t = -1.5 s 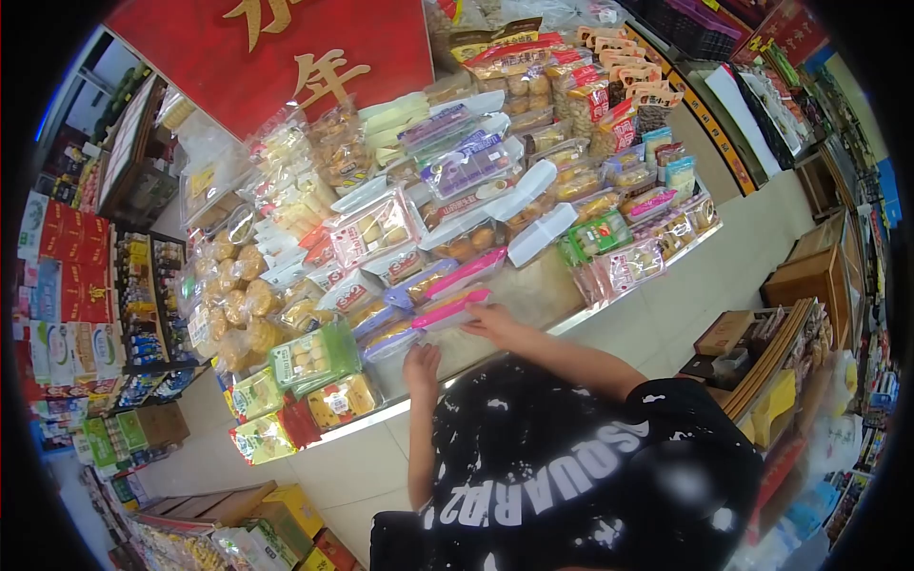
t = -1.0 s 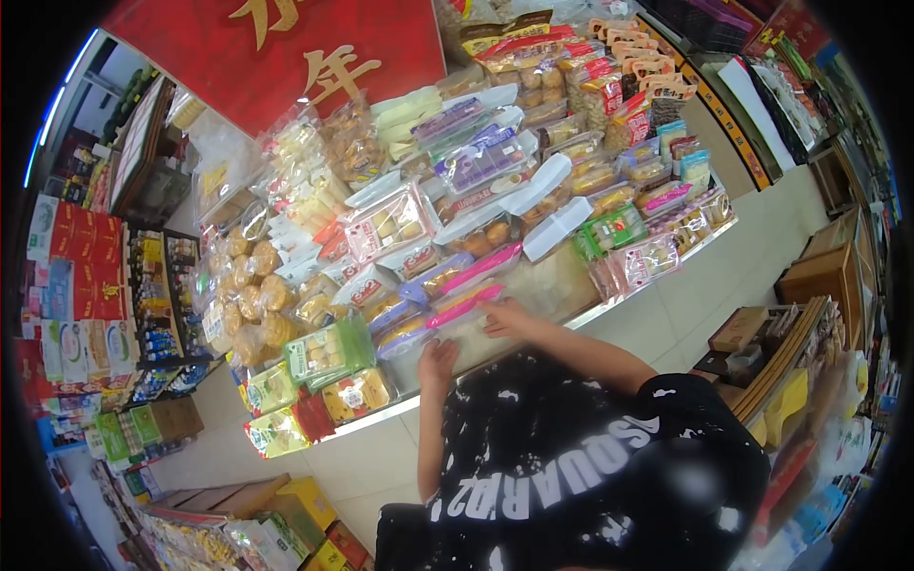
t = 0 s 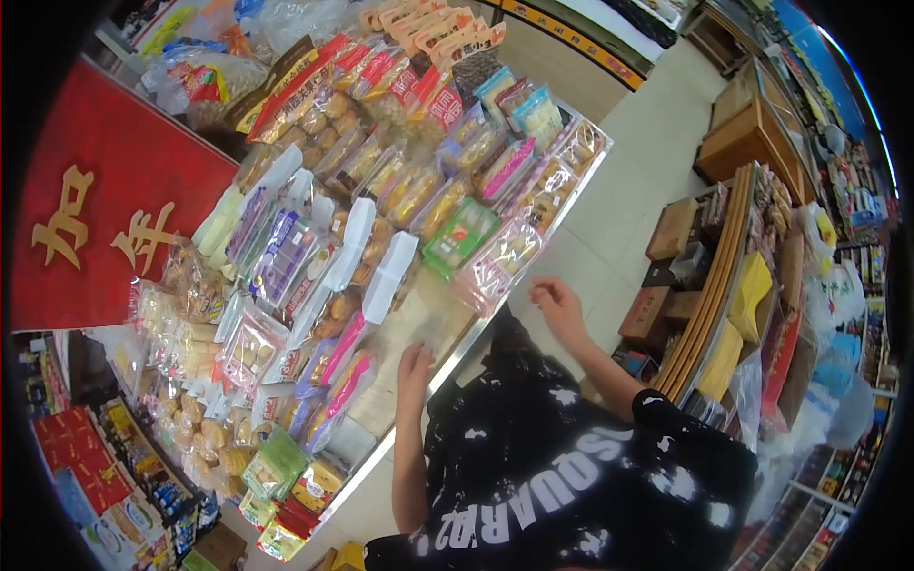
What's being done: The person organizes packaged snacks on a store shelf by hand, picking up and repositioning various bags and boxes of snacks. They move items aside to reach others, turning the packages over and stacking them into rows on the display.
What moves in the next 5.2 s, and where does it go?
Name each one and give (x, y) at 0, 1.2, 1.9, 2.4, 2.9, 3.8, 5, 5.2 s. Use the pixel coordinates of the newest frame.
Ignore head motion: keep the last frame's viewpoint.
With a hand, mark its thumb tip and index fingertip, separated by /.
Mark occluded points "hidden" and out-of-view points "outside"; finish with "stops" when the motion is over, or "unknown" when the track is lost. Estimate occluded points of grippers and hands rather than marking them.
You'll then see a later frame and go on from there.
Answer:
stack of purple snack trays: (283, 258) (283, 258) (295, 266) (307, 282) (350, 326) (405, 364) (427, 348) (436, 344)
left hand: (425, 354)/(423, 346) (336, 325)/(321, 324) (273, 287)/(263, 297) (273, 295)/(268, 302) (323, 365)/(292, 356) (378, 387)/(346, 371) (414, 351)/(382, 341) (425, 349)/(380, 331)
right hand: (536, 292)/(532, 284) (383, 228)/(373, 220) (288, 255)/(311, 235) (300, 263)/(324, 241) (360, 313)/(375, 263) (429, 361)/(418, 327) (402, 338)/(401, 323) (400, 330)/(407, 322)

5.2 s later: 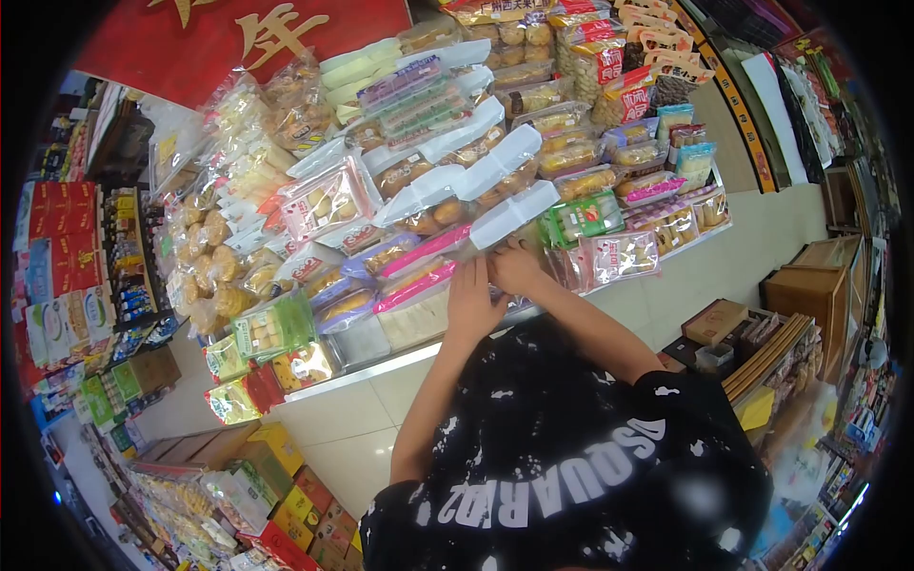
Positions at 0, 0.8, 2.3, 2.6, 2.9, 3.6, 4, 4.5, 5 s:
stack of purple and green snack trays: (413, 97) (413, 97) (413, 97) (413, 97) (413, 97) (413, 97) (410, 101) (406, 91) (394, 80)
left hand: (507, 297)/(478, 256) (511, 310)/(494, 266) (496, 291)/(479, 269) (397, 307)/(415, 309) (385, 290)/(395, 282) (373, 302)/(378, 291) (352, 201)/(339, 182) (380, 89)/(364, 102) (373, 87)/(355, 81)
right hand: (489, 265)/(496, 261) (511, 270)/(520, 264) (560, 301)/(559, 290) (523, 249)/(515, 247) (525, 242)/(512, 242) (425, 59)/(444, 76) (417, 69)/(442, 82) (413, 70)/(446, 76) (416, 64)/(430, 64)

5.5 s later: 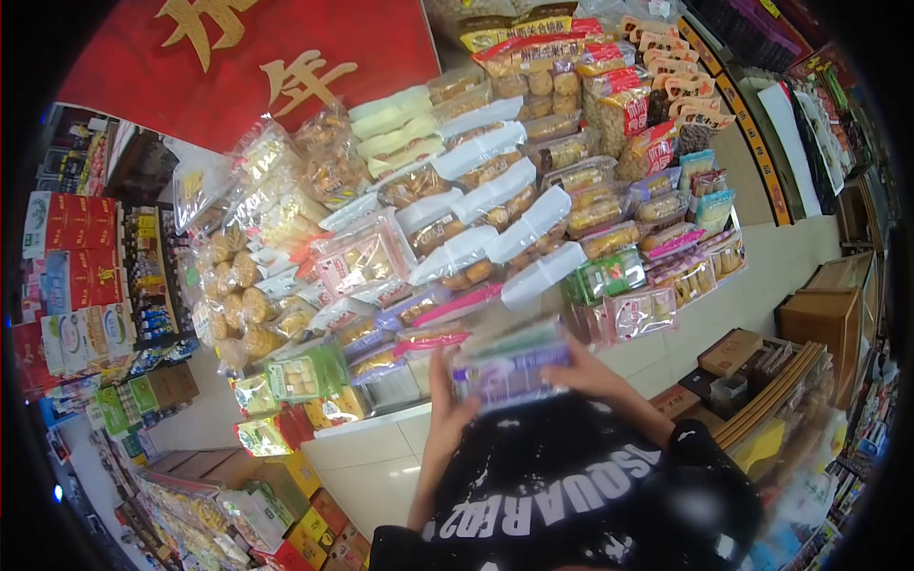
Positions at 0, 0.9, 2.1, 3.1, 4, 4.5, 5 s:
stack of purple and green snack trays: (510, 367) (526, 320) (529, 317) (547, 310) stops
green pastry package: (306, 374) (306, 374) (306, 374) (306, 374) (301, 377) (353, 417) (378, 407)
left hand: (477, 397)/(444, 347) (495, 322)/(476, 300) (510, 333)/(491, 319) (497, 359)/(479, 344) (277, 379)/(289, 369) (341, 424)/(325, 402) (376, 430)/(354, 410)
right hand: (543, 373)/(538, 330) (547, 319)/(556, 281) (563, 338)/(576, 307) (570, 367)/(564, 355) (312, 368)/(320, 347) (377, 427)/(378, 388) (405, 404)/(402, 378)

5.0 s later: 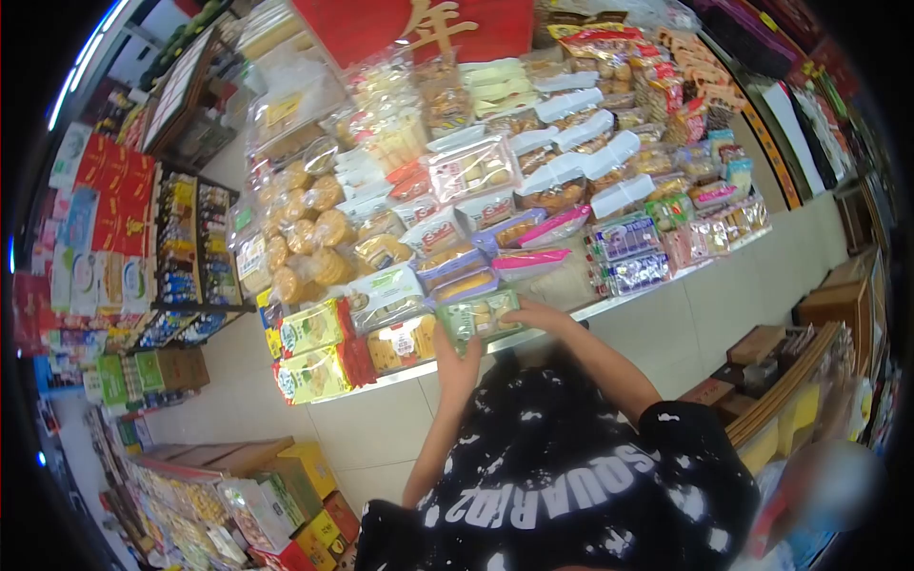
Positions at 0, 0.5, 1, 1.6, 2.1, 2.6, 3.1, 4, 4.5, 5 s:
pale pink pastry package: (473, 168) (473, 168) (470, 165) (494, 163) (571, 297) (569, 284) (571, 286) (588, 283) stops
pale pink pastry package: (691, 244) (691, 244) (691, 244) (691, 244) (691, 244) (691, 244) (691, 244) (691, 244) (690, 241) (607, 266)
left hand: (479, 337)/(452, 318) (494, 341)/(471, 301) (450, 173)/(443, 173) (464, 176)/(446, 173) (548, 306)/(541, 299) (555, 295)/(528, 279) (536, 317)/(516, 297) (508, 332)/(479, 305) (573, 308)/(566, 278) (591, 354)/(581, 336)
right hand: (504, 319)/(495, 299) (508, 307)/(510, 286) (495, 160)/(521, 151) (526, 163)/(537, 145) (597, 295)/(606, 281) (580, 288)/(596, 258) (584, 299)/(596, 260) (597, 296)/(605, 260) (712, 268)/(708, 221) (643, 288)/(634, 242)

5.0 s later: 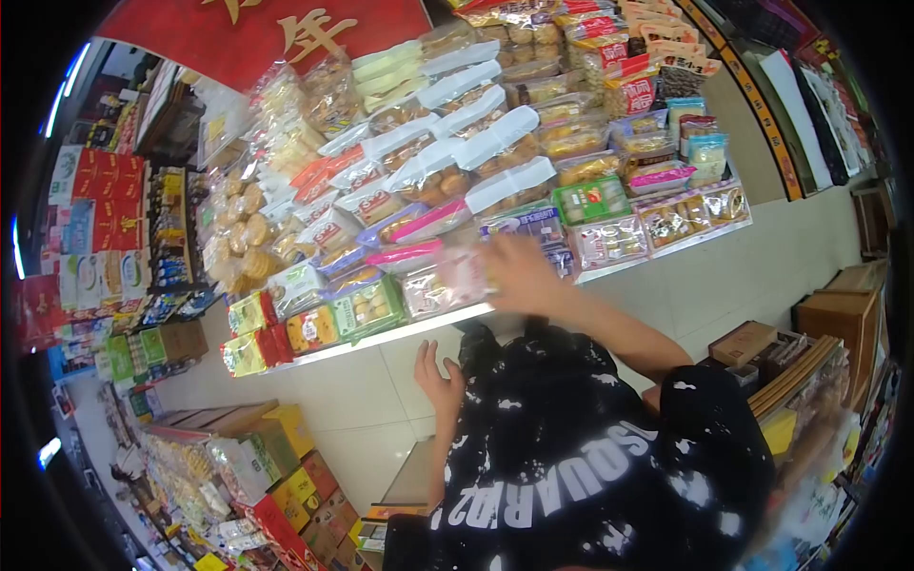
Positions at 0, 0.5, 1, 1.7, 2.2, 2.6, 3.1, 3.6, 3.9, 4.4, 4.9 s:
pale pink pastry package: (473, 270) (432, 290) (439, 283) stops
left hand: (448, 361)/(434, 343) (415, 327)/(393, 304) (423, 318)/(400, 285) (443, 309)/(437, 269) (517, 314)/(511, 278) (520, 355)/(498, 337) (520, 390)/(504, 380) (467, 405)/(464, 400) (439, 424)/(446, 423) (399, 421)/(403, 419) (313, 438)/(312, 435)
right hand: (494, 302)/(479, 250) (437, 313)/(423, 268) (469, 290)/(479, 256) (629, 246)/(645, 221) (624, 249)/(637, 218) (639, 300)/(638, 282) (591, 350)/(584, 345) (528, 353)/(532, 337) (430, 396)/(431, 376) (331, 414)/(333, 404) (277, 394)/(284, 382)

